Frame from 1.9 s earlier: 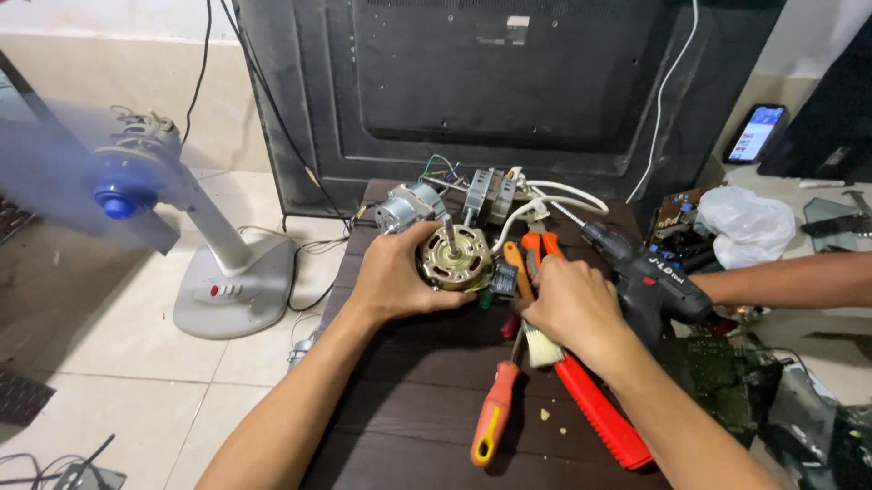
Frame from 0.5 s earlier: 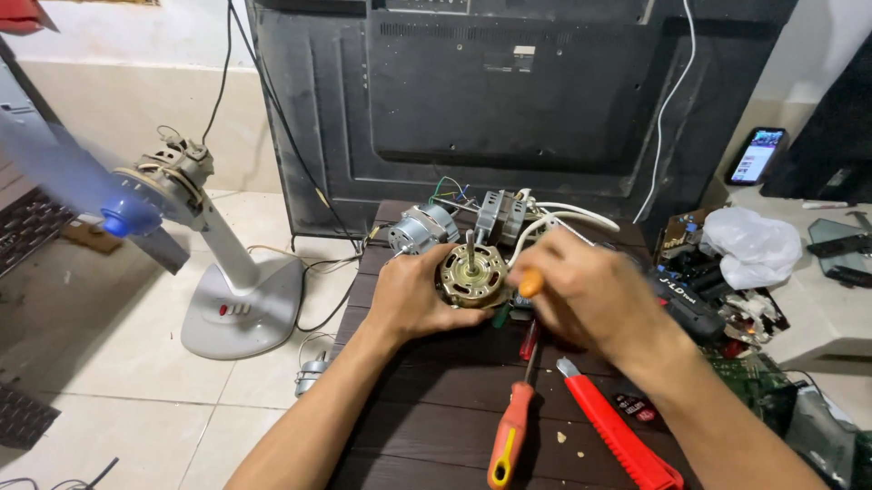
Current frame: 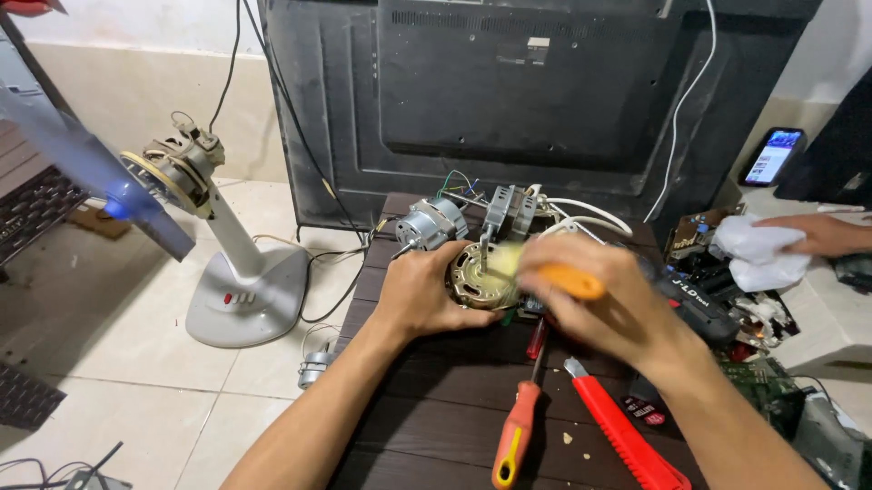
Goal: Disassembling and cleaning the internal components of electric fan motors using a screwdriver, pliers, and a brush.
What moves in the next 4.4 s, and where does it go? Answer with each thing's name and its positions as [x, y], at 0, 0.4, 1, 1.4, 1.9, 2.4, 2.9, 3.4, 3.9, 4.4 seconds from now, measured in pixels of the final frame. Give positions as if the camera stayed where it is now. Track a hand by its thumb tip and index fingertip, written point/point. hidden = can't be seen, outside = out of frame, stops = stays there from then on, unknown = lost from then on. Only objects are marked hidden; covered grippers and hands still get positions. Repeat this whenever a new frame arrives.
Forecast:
orange-handled paintbrush: [542, 272] [552, 254] [592, 245] [592, 401] [565, 421] stops
orange and gray pliers: [573, 273] [573, 273] [573, 273] [573, 273] [565, 272] [633, 254] [599, 205] [538, 208] [540, 203] [537, 178]
left hand: [491, 317]/[469, 249] [493, 324]/[474, 252] [493, 322]/[473, 250] [508, 316]/[468, 248] [510, 310]/[470, 248] [506, 309]/[471, 258] [505, 306]/[470, 262] [506, 307]/[473, 259] [504, 309]/[471, 261] [505, 312]/[473, 268]
right hand: [521, 278]/[510, 268] [523, 270]/[511, 260] [559, 255]/[577, 274] [576, 405]/[573, 341] [560, 297]/[588, 268] [644, 255]/[693, 191] [638, 178]/[648, 121] [547, 212]/[538, 154] [551, 203]/[540, 142] [560, 167]/[543, 110]

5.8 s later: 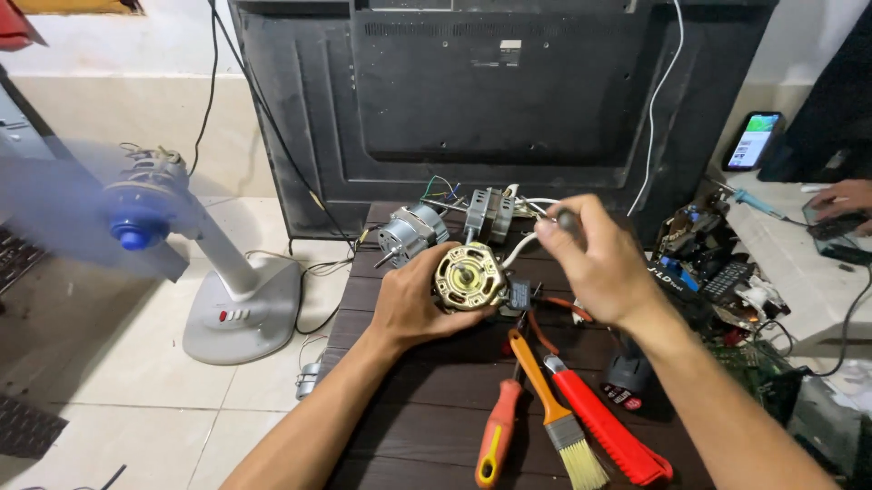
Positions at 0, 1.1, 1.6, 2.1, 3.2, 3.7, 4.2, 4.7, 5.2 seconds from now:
brass-colored fan motor: [467, 279] [453, 261] [455, 265] [454, 263] [414, 327] [409, 333] [398, 329] stops
orange and gray pliers: [561, 225] [567, 316] stops
left hand: [486, 311]/[458, 247] [481, 297]/[441, 232] [488, 296]/[447, 231] [481, 291]/[443, 233] [410, 296]/[378, 333] [428, 352]/[409, 297] [404, 288]/[401, 271] [433, 251]/[397, 211] [437, 249]/[401, 213]
right hand: [536, 228]/[546, 217] [500, 295]/[504, 243] [502, 295]/[505, 255] [511, 301]/[522, 252] unknown

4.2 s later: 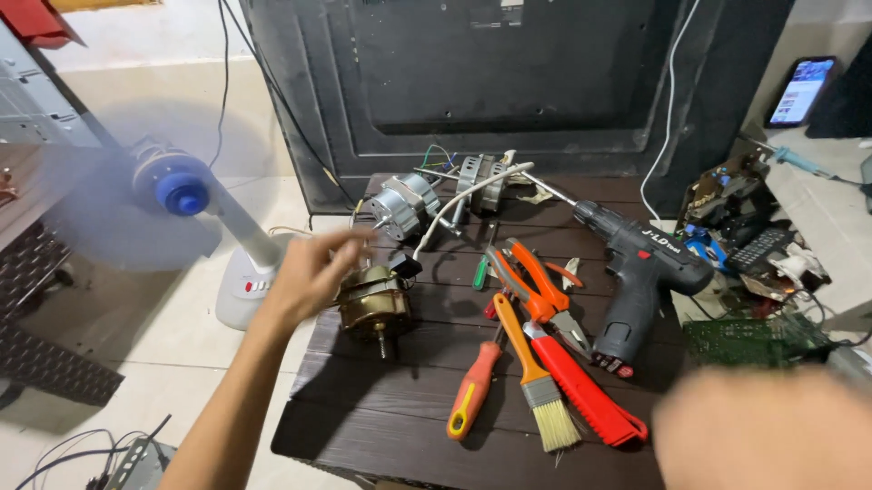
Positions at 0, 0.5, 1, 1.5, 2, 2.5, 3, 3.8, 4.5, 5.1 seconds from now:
orange and gray pliers: [541, 295] [541, 295] [541, 295] [541, 295] [541, 295] [541, 295] [541, 295] [508, 273] [489, 300] [489, 300]
silver fan motor with black cable: [405, 206] [405, 185] [403, 185] [380, 176] [334, 168] [319, 173] [117, 36] outside [189, 165] outside
small black capacitor: hidden hidden hidden hidden [404, 172] hidden hidden hidden hidden [491, 282]
left hand: [373, 245]/[377, 230] [421, 214]/[389, 175] [422, 210]/[391, 177] [394, 203]/[363, 175] [351, 185]/[329, 160] [343, 189]/[303, 168] [101, 45]/[108, 28] outside [81, 191]/[195, 115] outside
right hand: [713, 417]/[719, 441] [502, 275]/[512, 259] [499, 275]/[513, 262] [501, 274]/[515, 259] [502, 274]/[516, 259] [503, 276]/[516, 260] [501, 271]/[514, 260] [500, 252]/[500, 241] [439, 322]/[415, 322] [494, 263]/[469, 252]

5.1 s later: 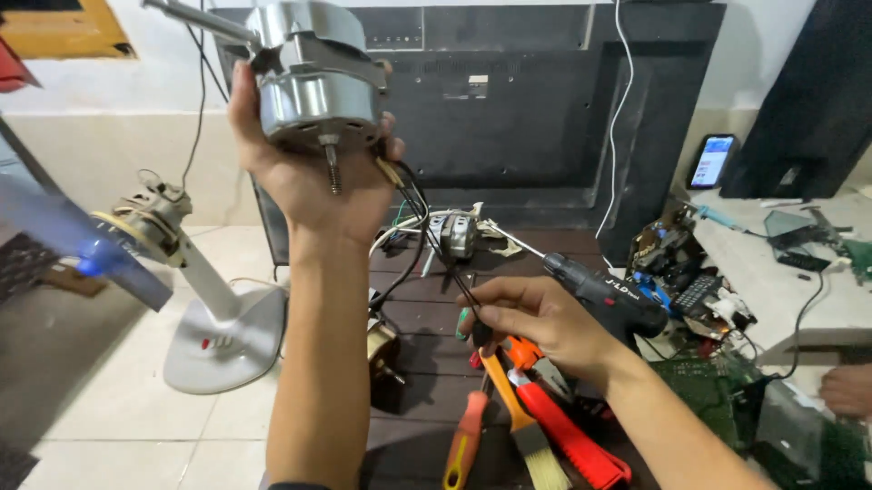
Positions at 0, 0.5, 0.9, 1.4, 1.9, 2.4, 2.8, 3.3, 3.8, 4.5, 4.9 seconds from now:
orange and gray pliers: [529, 357] [504, 326] [514, 336] [538, 319] [533, 333] [532, 335] [533, 333] [531, 321] [524, 315] [506, 335] [506, 335]
silver fan motor with black cable: [316, 75] [344, 94] [322, 113] [328, 111] [323, 109] [315, 106] [314, 105] [316, 105] [314, 111] [309, 109] [323, 102]
small red-handled wire cutters: [515, 322] [515, 322] [515, 322] [515, 322] [515, 322] hidden hidden hidden hidden [515, 264] [501, 284]
small black capacitor: [481, 332] [455, 320] [434, 311] stops
left hand: [239, 78]/[333, 32] [260, 80]/[344, 49] [238, 91]/[329, 93] [242, 94]/[341, 87] [242, 94]/[350, 65] [235, 98]/[350, 44] [235, 96]/[345, 37] [237, 96]/[346, 38] [230, 104]/[342, 58] [228, 104]/[338, 63] [246, 90]/[344, 38]
right hand: [488, 314]/[462, 303] [509, 322]/[530, 301] [521, 321]/[533, 296] [549, 287]/[558, 298] [571, 311]/[542, 302] [564, 324]/[558, 324] [567, 320]/[560, 317] [557, 301]/[548, 287] [543, 278]/[555, 301] [547, 263]/[541, 292] [525, 331]/[552, 336]

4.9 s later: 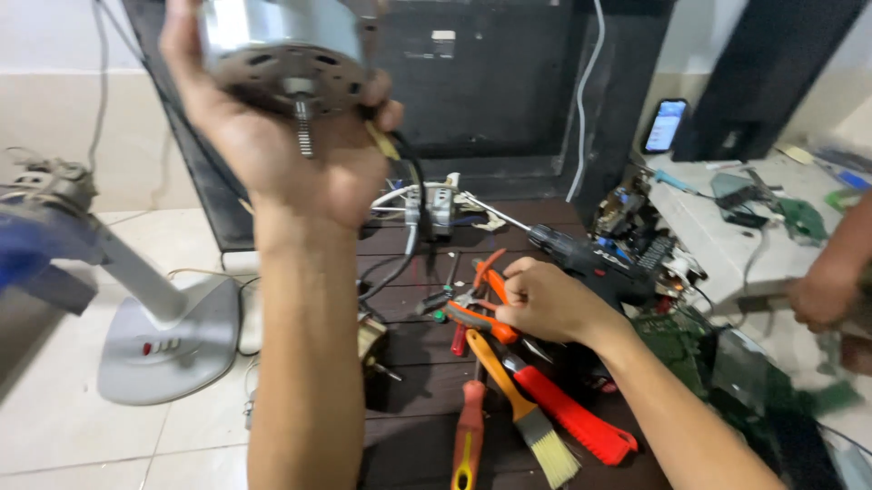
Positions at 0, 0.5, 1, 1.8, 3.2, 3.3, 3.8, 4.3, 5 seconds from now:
silver fan motor with black cable: [289, 52] [359, 57] [401, 67] [424, 80] [437, 83] [437, 84] [442, 88] [451, 94] [440, 86]
small red-handled wire cutters: [485, 269] [492, 280] [496, 278] [493, 236] [508, 228] [506, 227] [515, 227] [508, 227] [500, 222]
left hand: [179, 25]/outside [258, 21]/outside [310, 18]/[372, 15] [318, 29]/[393, 26] [345, 34]/[406, 44] [350, 35]/[410, 45] [354, 38]/[414, 48] [368, 38]/[426, 54] [345, 39]/[402, 47]
right hand: [507, 316]/[535, 320] [495, 306]/[511, 305] [506, 297]/[516, 301] [488, 246]/[500, 235] [500, 242]/[510, 227] [498, 240]/[510, 226] [498, 236]/[518, 231] [495, 231]/[526, 243] [486, 235]/[508, 235]

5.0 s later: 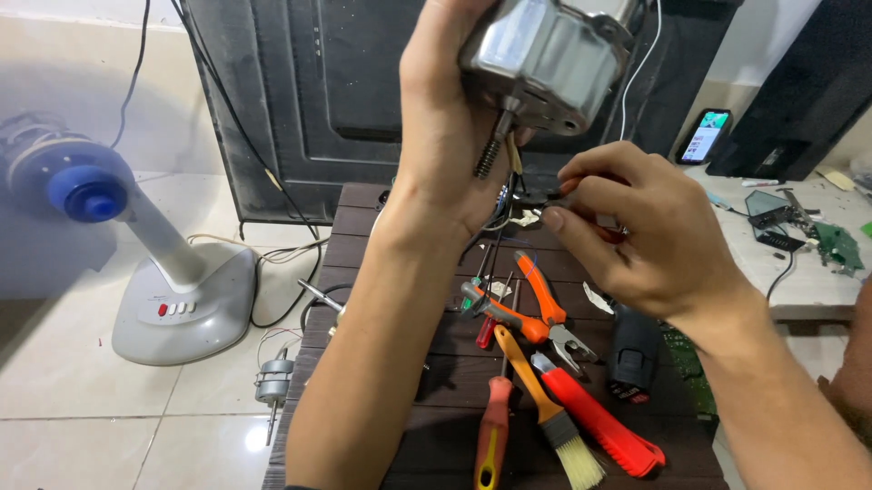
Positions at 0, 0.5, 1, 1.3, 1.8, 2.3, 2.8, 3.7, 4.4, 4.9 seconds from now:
silver fan motor with black cable: [550, 57] [566, 67] [505, 43] [279, 31] [44, 41] outside outside [482, 237] [494, 248] [491, 266]
small red-handled wire cutters: [568, 208] [564, 211] [580, 240] [556, 263] [572, 258] stops
small black capacitor: [482, 309] [482, 309] [482, 309] [482, 309] [459, 315] [454, 358] stops
left hand: outside/[514, 12] outside/[543, 22] outside [153, 39]/outside outside/[23, 20] outside [499, 11]/outside [486, 289]/[471, 186] [492, 255]/[484, 240] [492, 271]/[469, 248]
right hand: [550, 221]/[572, 223] [550, 217]/[590, 241] [570, 249]/[600, 266] [553, 275]/[572, 271] [451, 316]/[448, 307] [465, 291]/[470, 287] [519, 187]/[609, 0] [495, 290]/[520, 204] [496, 316]/[520, 224] [494, 325]/[535, 244]

